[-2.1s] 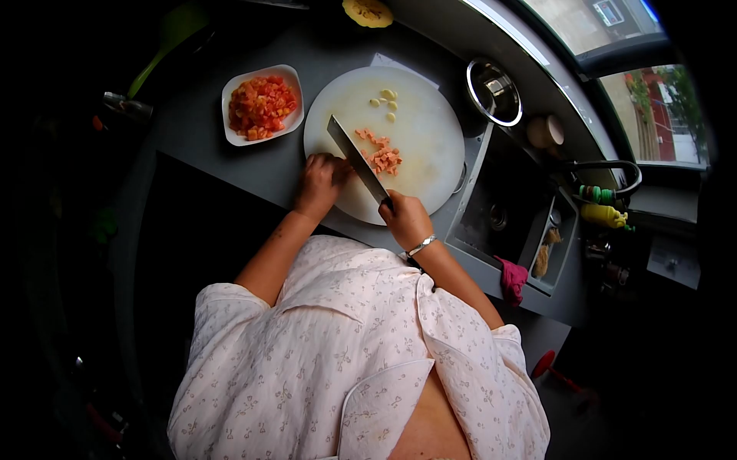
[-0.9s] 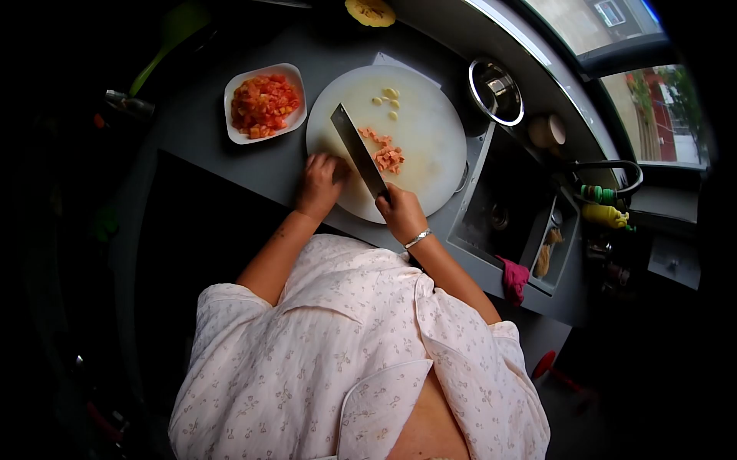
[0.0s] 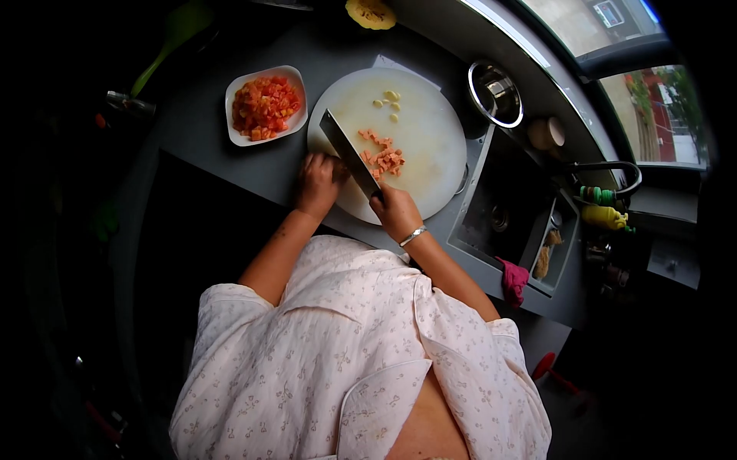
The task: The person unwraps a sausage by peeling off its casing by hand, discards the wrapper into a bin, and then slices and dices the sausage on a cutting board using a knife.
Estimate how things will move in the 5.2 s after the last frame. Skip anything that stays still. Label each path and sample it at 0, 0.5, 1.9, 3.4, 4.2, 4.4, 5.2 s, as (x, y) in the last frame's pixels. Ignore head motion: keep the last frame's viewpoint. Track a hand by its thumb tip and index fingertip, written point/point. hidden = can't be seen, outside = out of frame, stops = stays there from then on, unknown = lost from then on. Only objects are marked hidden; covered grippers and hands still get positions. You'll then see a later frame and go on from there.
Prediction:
steel cleaver with dark handle: (352, 159) (383, 147) (420, 171) (403, 161) (438, 173) (451, 177) (490, 191)
left hand: (345, 173)/(341, 162) (351, 160)/(353, 147) (362, 144)/(382, 129) (374, 156)/(372, 133) (381, 141)/(382, 125) (398, 116)/(389, 84) (391, 110)/(397, 98)
right hand: (374, 199)/(376, 194) (404, 192)/(405, 189) (427, 218)/(429, 212) (403, 208)/(408, 196) (433, 204)/(432, 205) (446, 208)/(443, 211) (481, 221)/(474, 216)

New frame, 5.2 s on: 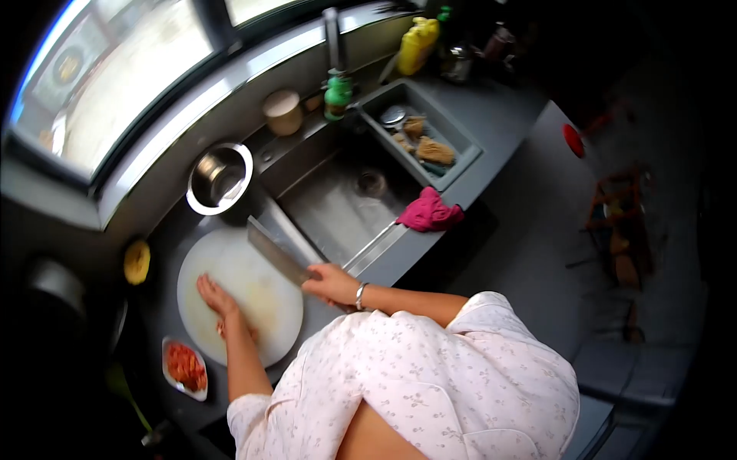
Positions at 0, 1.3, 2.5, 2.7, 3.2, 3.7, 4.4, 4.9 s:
steel cleaver with dark handle: (282, 258) (253, 264) (234, 270) (236, 274) (231, 271) (232, 274) (232, 277) (226, 275)
left hand: (213, 284)/(205, 274) (250, 283)/(235, 281) (241, 282)/(235, 281) (242, 283)/(234, 282) (235, 286)/(235, 285) stops
right hand: (304, 284)/(303, 280) (283, 278)/(286, 275) (269, 280)/(264, 271) (271, 282)/(265, 272) (264, 279)/(262, 271) (267, 281)/(263, 273) (268, 283)/(264, 274) (262, 282)/(255, 275)

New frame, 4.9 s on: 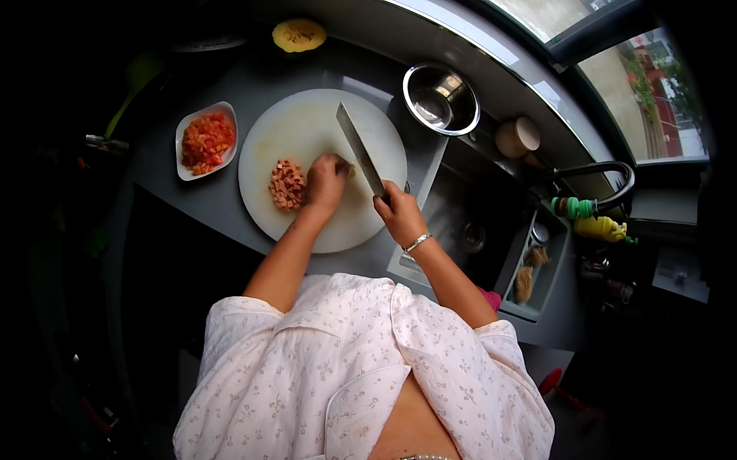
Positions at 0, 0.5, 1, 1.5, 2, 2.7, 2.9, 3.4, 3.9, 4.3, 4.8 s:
left hand: (345, 166)/(344, 164) (345, 165)/(343, 163) (343, 174)/(341, 169) (344, 171)/(343, 162) (342, 170)/(340, 166) (340, 169)/(340, 170) (336, 170)/(337, 166) (334, 181)/(330, 171) (340, 170)/(339, 166) stops
right hand: (376, 198)/(378, 186) (369, 193)/(372, 185) (368, 201)/(372, 192) (377, 196)/(380, 189) (367, 200)/(371, 188) (364, 196)/(367, 187) (367, 197)/(371, 189) (362, 193)/(366, 189) (371, 203)/(373, 196) stops

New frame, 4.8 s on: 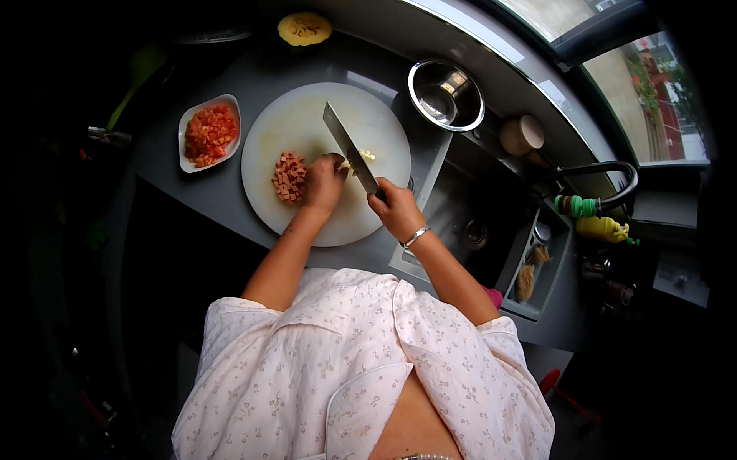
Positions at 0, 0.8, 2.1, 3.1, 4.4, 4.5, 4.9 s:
steel cleaver with dark handle: (352, 151) (345, 151) (353, 146) (372, 145) (383, 142) (384, 140) (363, 186)
left hand: (343, 168)/(342, 162) (335, 166)/(337, 162) (340, 166)/(342, 162) (347, 163)/(345, 148) (342, 179)/(355, 159) (334, 169)/(345, 150) (325, 147)/(336, 143)
right hand: (370, 196)/(372, 188) (364, 194)/(366, 187) (368, 191)/(370, 181) (385, 185)/(389, 174) (387, 175)/(386, 179) (390, 180)/(389, 182) (389, 216)/(384, 192)

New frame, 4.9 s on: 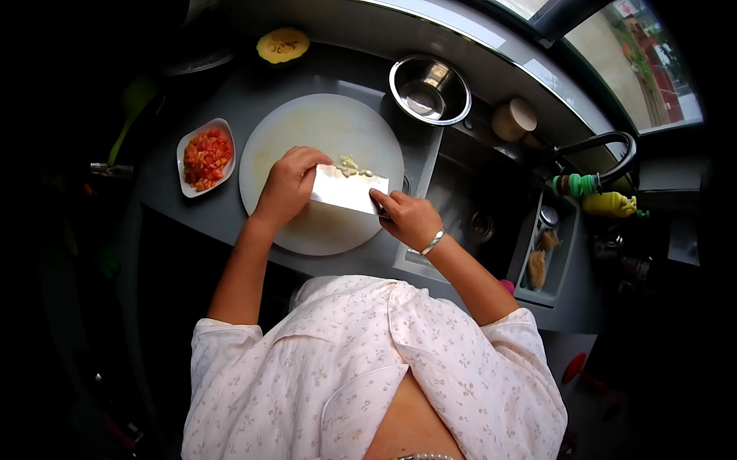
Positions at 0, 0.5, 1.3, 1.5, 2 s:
steel cleaver with dark handle: (355, 192) (352, 191) (357, 189) (379, 159) (366, 158)
left hand: (310, 159)/(320, 154) (335, 172)/(349, 165) (281, 124)/(291, 112) (288, 150)/(295, 140) (341, 195)/(331, 175)
right hand: (384, 218)/(376, 195) (383, 214)/(375, 195) (400, 230)/(393, 205) (404, 205)/(407, 184) (383, 202)/(386, 186)

